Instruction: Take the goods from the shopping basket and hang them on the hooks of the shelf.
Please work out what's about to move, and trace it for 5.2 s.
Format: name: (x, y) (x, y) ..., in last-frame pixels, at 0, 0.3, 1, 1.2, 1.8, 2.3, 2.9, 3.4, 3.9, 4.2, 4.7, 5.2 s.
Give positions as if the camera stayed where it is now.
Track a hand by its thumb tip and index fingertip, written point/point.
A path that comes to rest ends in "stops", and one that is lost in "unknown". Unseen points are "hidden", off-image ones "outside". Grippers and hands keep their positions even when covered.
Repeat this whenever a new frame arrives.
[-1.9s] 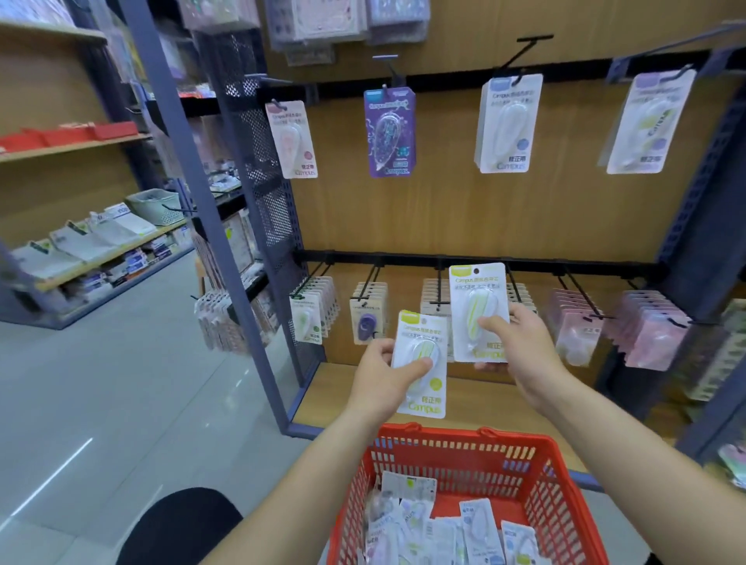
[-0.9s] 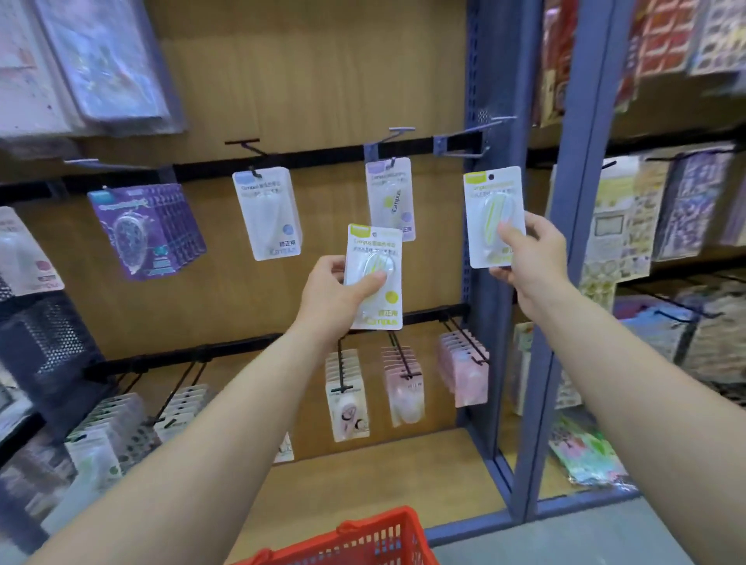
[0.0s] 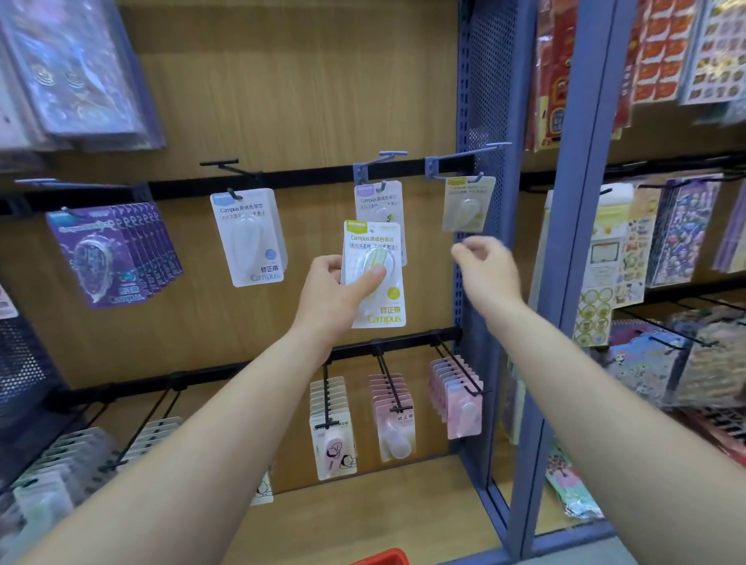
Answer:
yellow-label correction tape pack: (374, 274) (395, 279) (483, 213) (482, 210) (472, 217) (489, 225) (489, 225) hidden hidden hidden hidden hidden
yellow-label correction tape pack: hidden (360, 259) (398, 258) (397, 255) (404, 255) (459, 218) (468, 216) (480, 214) hidden hidden hidden hidden
left hand: (380, 265)/(352, 261) (403, 275)/(369, 267) (400, 257)/(393, 248) (400, 254)/(392, 244) (407, 253)/(397, 243) (465, 216)/(446, 202) (472, 209)/(455, 202) (461, 299)/(435, 297) outside outside outside outside
right hand: (455, 243)/(459, 238) (404, 281)/(403, 285) (492, 213)/(488, 204) (493, 210)/(484, 205) (483, 220)/(475, 221) (483, 303)/(489, 289) (499, 314)/(502, 303) (478, 345)/(482, 331) outside outside outside outside

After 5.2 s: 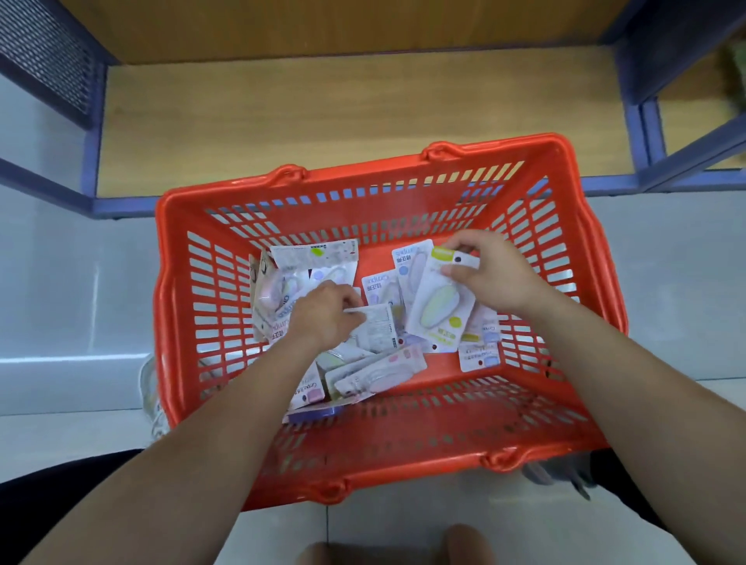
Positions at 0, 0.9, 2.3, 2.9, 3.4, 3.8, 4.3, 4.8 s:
yellow-label correction tape pack: (443, 298) (417, 286) (429, 308) (416, 329) hidden hidden hidden hidden
yellow-label correction tape pack: hidden hidden (437, 340) (442, 301) (444, 307) hidden hidden hidden
purple-label correction tape pack: hidden hidden (400, 297) (385, 295) (405, 296) (421, 313) stops
left hand: (363, 315)/(359, 313) (404, 326)/(396, 276) (404, 289)/(391, 292) (395, 278)/(388, 270) (422, 288)/(410, 277) (446, 307)/(426, 281) (427, 347)/(420, 304) (419, 319)/(392, 248)
right hand: (442, 268)/(439, 262) (426, 292)/(435, 269) (429, 315)/(426, 296) (444, 295)/(448, 276) (448, 264)/(438, 269) (432, 290)/(436, 272) (432, 297)/(438, 257) (440, 353)/(428, 294)

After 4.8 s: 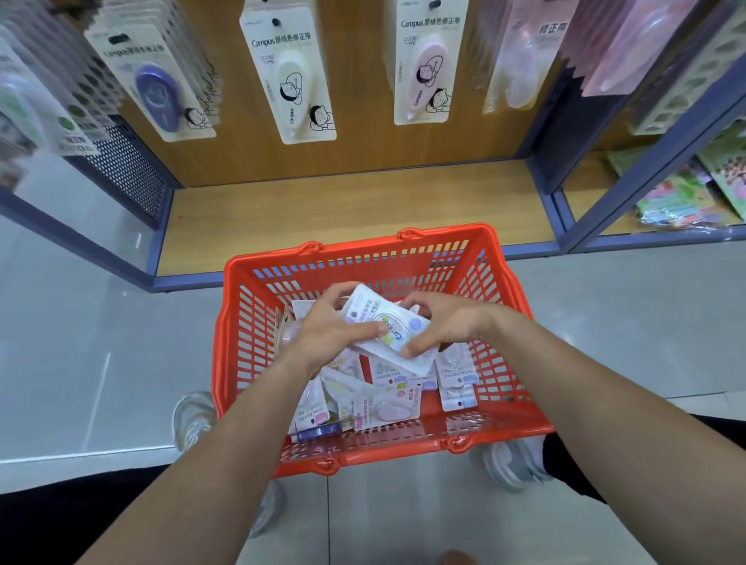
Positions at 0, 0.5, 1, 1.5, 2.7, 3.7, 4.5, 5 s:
purple-label correction tape pack: (388, 330) (380, 318) (353, 325) (339, 342) (333, 194) hidden hidden hidden
blue-label correction tape pack: (398, 304) (398, 304) (398, 304) (407, 326) (426, 160) hidden hidden hidden
left hand: (387, 331)/(368, 289) (385, 300)/(367, 295) (363, 318)/(340, 303) (345, 339)/(327, 323) (346, 172)/(287, 140) unknown
right hand: (403, 355)/(395, 320) (361, 327)/(367, 300) (367, 327)/(370, 311) (398, 334)/(419, 315) (414, 65)/(411, 84) unknown

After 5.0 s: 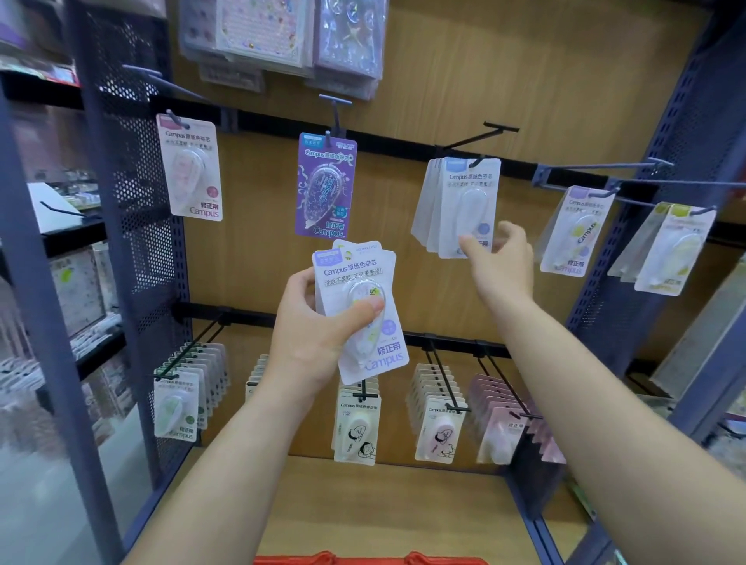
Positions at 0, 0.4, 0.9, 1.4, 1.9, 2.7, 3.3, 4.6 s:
yellow-label correction tape pack: hidden hidden (346, 308) (390, 339) (499, 286) (509, 279) (578, 332) (713, 251)
yellow-label correction tape pack: hidden hidden (333, 302) (360, 324) (491, 269) (504, 263) (593, 295) (663, 297)
purple-label correction tape pack: (360, 312) (360, 317) (385, 312) (471, 315) (603, 227) (583, 228) stops
left hand: (378, 304)/(340, 275) (383, 305)/(344, 285) (372, 308)/(349, 282) (388, 344)/(366, 302) (501, 284)/(479, 252) (510, 277)/(492, 249) (596, 336)/(559, 292) (648, 295)/(624, 276)
right hand: (466, 233)/(495, 219) (375, 316)/(382, 296) (397, 320)/(396, 312) (485, 330)/(485, 322) (629, 226)/(625, 223) (594, 246)/(603, 247) (588, 314)/(582, 272) (730, 252)/(721, 244)

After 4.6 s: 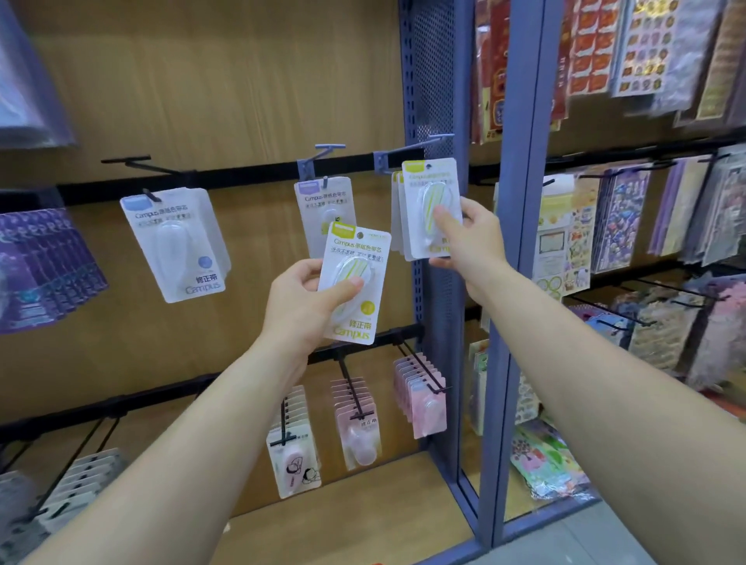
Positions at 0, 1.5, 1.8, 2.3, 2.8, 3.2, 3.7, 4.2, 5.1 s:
yellow-label correction tape pack: (352, 283) (421, 209) (438, 207) hidden hidden hidden hidden hidden hidden
left hand: (361, 278)/(346, 264) (421, 215)/(398, 210) (403, 330)/(383, 304) outside outside outside outside outside outside
right hand: (440, 206)/(437, 199) (445, 259)/(450, 254) (423, 315)/(431, 301) outside outside outside outside outside outside

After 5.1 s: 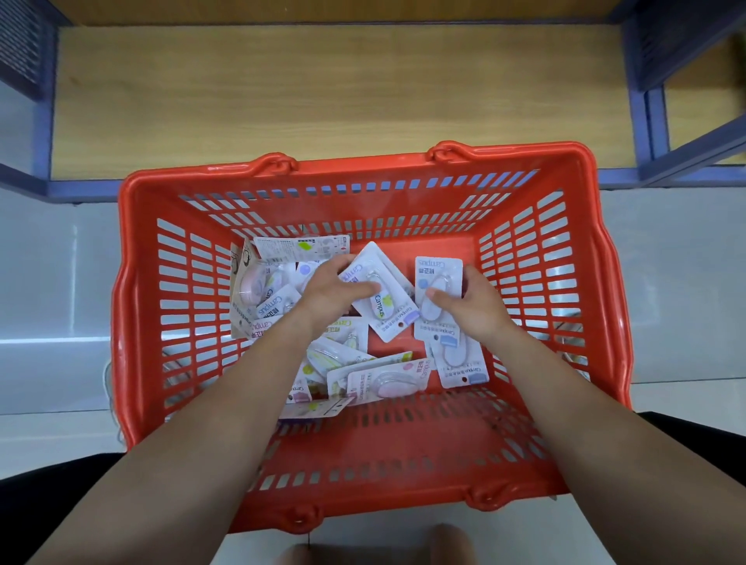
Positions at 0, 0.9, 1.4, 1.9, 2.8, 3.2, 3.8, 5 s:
purple-label correction tape pack: (379, 291) (344, 287) hidden hidden hidden hidden hidden hidden
blue-label correction tape pack: (438, 299) (452, 283) hidden hidden hidden hidden hidden hidden
blue-label correction tape pack: (459, 359) (412, 336) hidden hidden hidden hidden hidden hidden
left hand: (378, 287)/(368, 267) (344, 266)/(329, 247) unknown
right hand: (429, 289)/(440, 278) (448, 278)/(458, 239) unknown

